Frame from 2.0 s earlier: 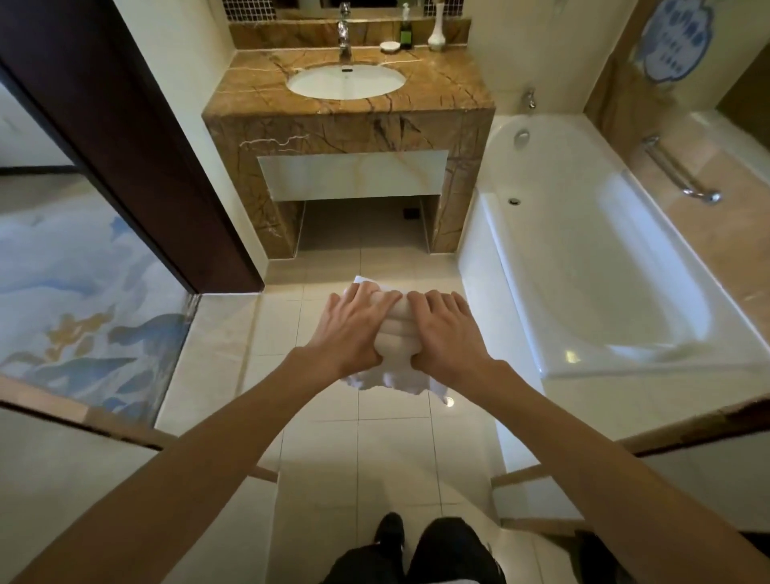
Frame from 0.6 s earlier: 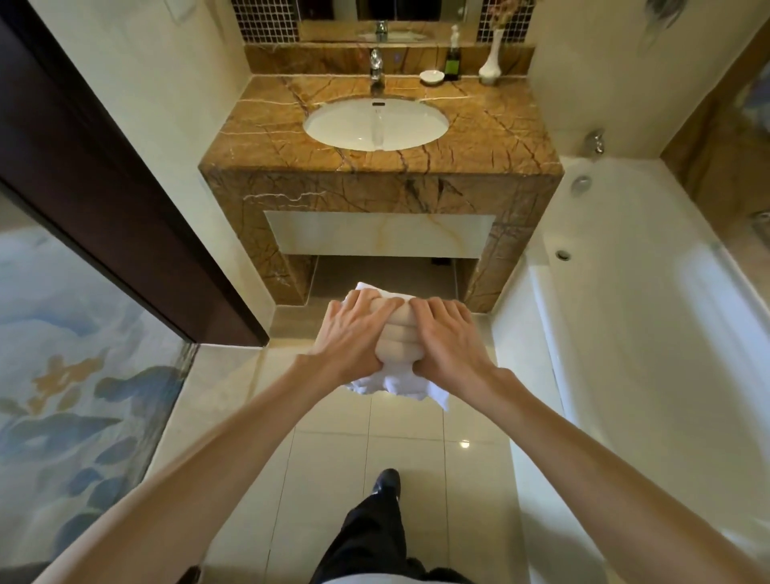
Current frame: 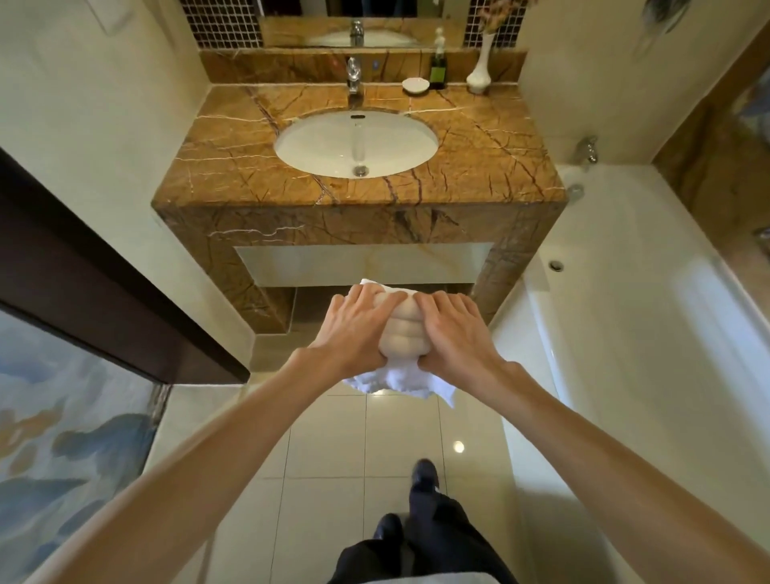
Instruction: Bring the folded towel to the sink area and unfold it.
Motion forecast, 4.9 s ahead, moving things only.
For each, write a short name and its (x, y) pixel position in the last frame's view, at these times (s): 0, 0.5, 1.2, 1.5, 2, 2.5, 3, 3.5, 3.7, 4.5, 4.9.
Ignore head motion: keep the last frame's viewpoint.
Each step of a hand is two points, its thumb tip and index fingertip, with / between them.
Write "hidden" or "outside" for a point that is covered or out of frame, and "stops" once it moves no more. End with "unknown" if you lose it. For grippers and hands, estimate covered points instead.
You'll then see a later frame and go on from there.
white hand towel: (403, 312) (421, 221) (419, 129) (419, 99) (455, 82) (470, 66) (470, 57) (493, 45) (484, 88) (487, 100) (492, 93)
white hand towel: (404, 334) (460, 155) (439, 24) outside outside outside outside outside (504, 14) (511, 1) (511, 1)
folded white towel: (404, 365) (434, 238) (426, 122) (422, 86) (460, 64) (484, 45) (479, 36) (498, 36) (490, 82) (501, 94) (501, 94)
left hand: (388, 351)/(401, 296) (408, 258)/(418, 208) (405, 158)/(415, 113) (406, 125)/(417, 85) (439, 106)/(452, 71) (460, 89)/(468, 56) (457, 78)/(467, 48) (478, 86)/(485, 50) (467, 129)/(478, 92) (471, 78)/(461, 80) (475, 85)/(482, 75)
right hand: (428, 351)/(421, 309) (441, 254)/(434, 220) (430, 158)/(427, 123) (429, 127)/(427, 92) (460, 105)/(462, 72) (478, 88)/(477, 58) (477, 77)/(475, 49) (504, 79)/(503, 47) (498, 128)/(494, 98) (501, 86)/(514, 83) (523, 65)/(517, 76)

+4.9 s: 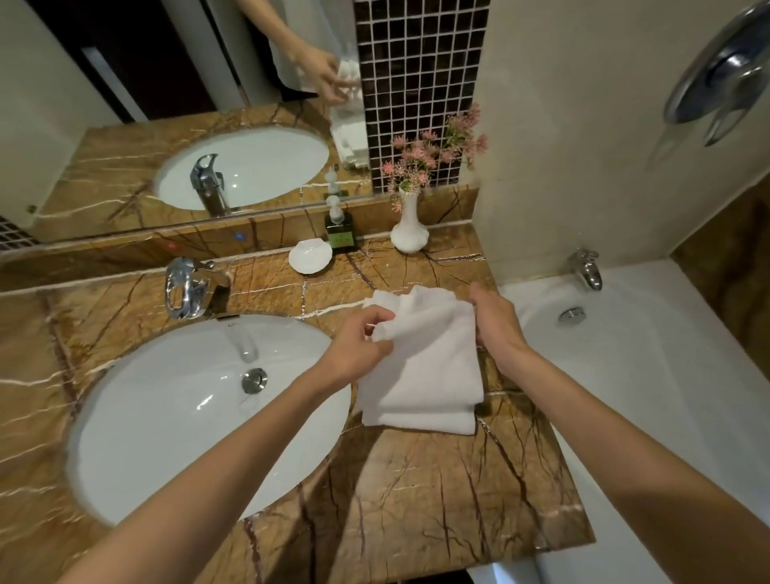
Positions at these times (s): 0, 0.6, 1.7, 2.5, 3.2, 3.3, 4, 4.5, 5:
white hand towel: (421, 349) (427, 384) (423, 430) (347, 328) hidden hidden hidden hidden hidden
left hand: (387, 344)/(397, 322) (434, 419)/(405, 356) (392, 353)/(402, 340) outside unknown
right hand: (472, 284)/(464, 299) (446, 370)/(471, 338) (446, 359)/(477, 323) outside unknown

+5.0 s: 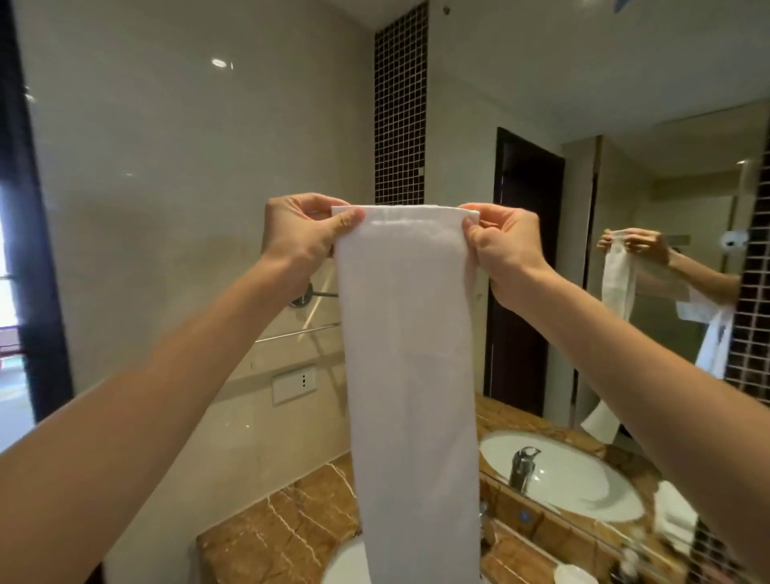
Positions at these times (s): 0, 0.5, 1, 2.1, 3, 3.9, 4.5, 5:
white hand towel: (413, 421) (445, 497) (419, 496) (321, 513) (376, 480) (391, 501) (331, 549) (322, 573)
left hand: (365, 212)/(354, 212) (346, 269)/(343, 262) (358, 321)/(353, 320) (277, 424)/(275, 429) (321, 287)/(315, 292) (334, 343)/(329, 350) (290, 438)/(286, 447) (287, 457)/(277, 476)
right hand: (460, 214)/(452, 212) (498, 210)/(485, 203) (456, 294)/(450, 291) (344, 399)/(341, 395) (418, 264)/(417, 262) (436, 322)/(435, 313) (367, 419)/(367, 409) (352, 443)/(355, 435)

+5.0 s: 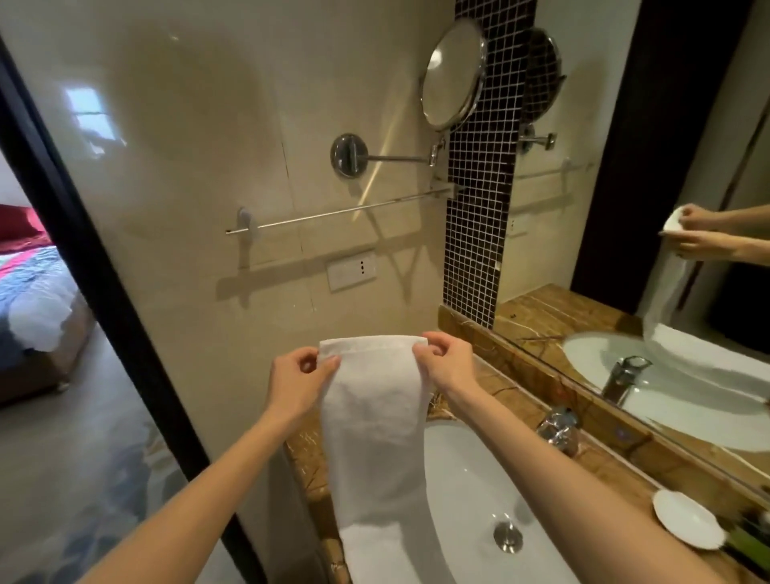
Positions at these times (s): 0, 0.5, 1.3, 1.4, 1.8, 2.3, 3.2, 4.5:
white hand towel: (379, 482) (356, 452) (361, 462) (362, 463) (366, 468) (364, 471) (378, 524) (384, 546)
left hand: (336, 356)/(326, 376) (319, 359)/(319, 364) (326, 384)/(326, 382) (329, 384)/(328, 378) (343, 407)/(338, 385) (352, 421)/(347, 400) (371, 500)/(361, 468) (377, 554)/(368, 508)
right hand: (416, 345)/(420, 335) (380, 349)/(384, 345) (374, 372)/(380, 377) (376, 374)/(380, 376) (357, 404)/(362, 386) (354, 417)/(358, 398) (402, 487)/(403, 500) (426, 581)/(439, 567)

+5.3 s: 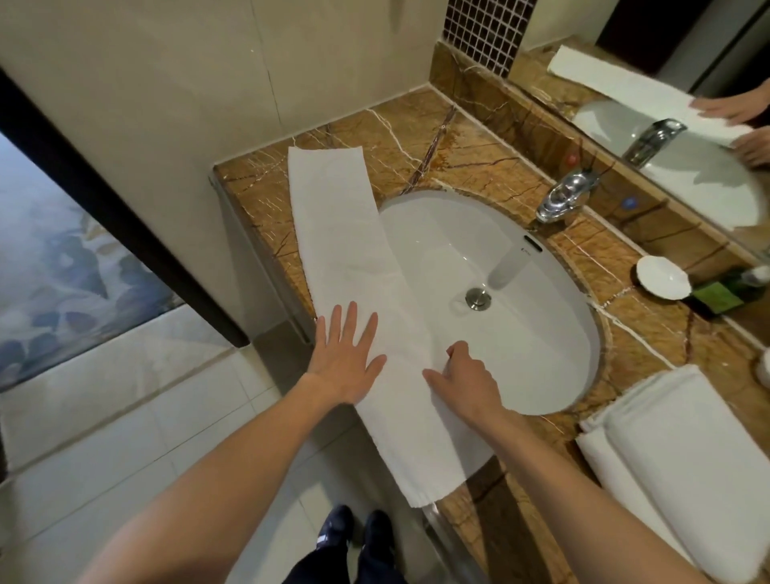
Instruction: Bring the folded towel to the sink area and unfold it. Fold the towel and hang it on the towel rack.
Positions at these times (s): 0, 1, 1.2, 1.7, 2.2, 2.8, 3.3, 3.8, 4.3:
white hand towel: (692, 464) (692, 464) (692, 464) (692, 464) (692, 464) (629, 442) (636, 457) (583, 479) (569, 474)
left hand: (383, 351)/(370, 308) (388, 370)/(373, 317) (394, 359)/(378, 311) (393, 359)/(379, 310) (529, 378)/(531, 335) (696, 436)/(691, 412) (654, 493)/(678, 490) (587, 467)/(617, 473) (695, 435)/(645, 407)
right hand: (427, 368)/(449, 356) (426, 403)/(454, 371) (408, 394)/(427, 351) (405, 394)/(423, 352) (602, 419)/(622, 396) (753, 504)/(764, 492) outside (697, 516)/(711, 515) (703, 506)/(743, 523)

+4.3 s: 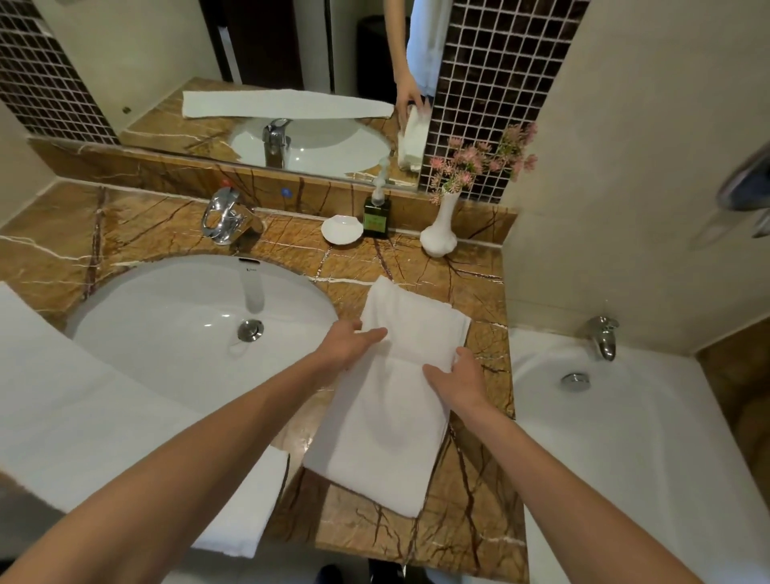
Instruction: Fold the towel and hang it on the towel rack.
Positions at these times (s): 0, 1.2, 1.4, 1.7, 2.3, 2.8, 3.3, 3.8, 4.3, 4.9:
white hand towel: (391, 403) (369, 337) (340, 330) (255, 296) outside hidden hidden hidden outside outside
left hand: (384, 328)/(365, 329) (316, 203)/(341, 222) (237, 186)/(256, 195) outside unknown
right hand: (424, 364)/(455, 352) (379, 276)/(374, 267) (324, 240)/(335, 217) (113, 109)/(138, 98) unknown

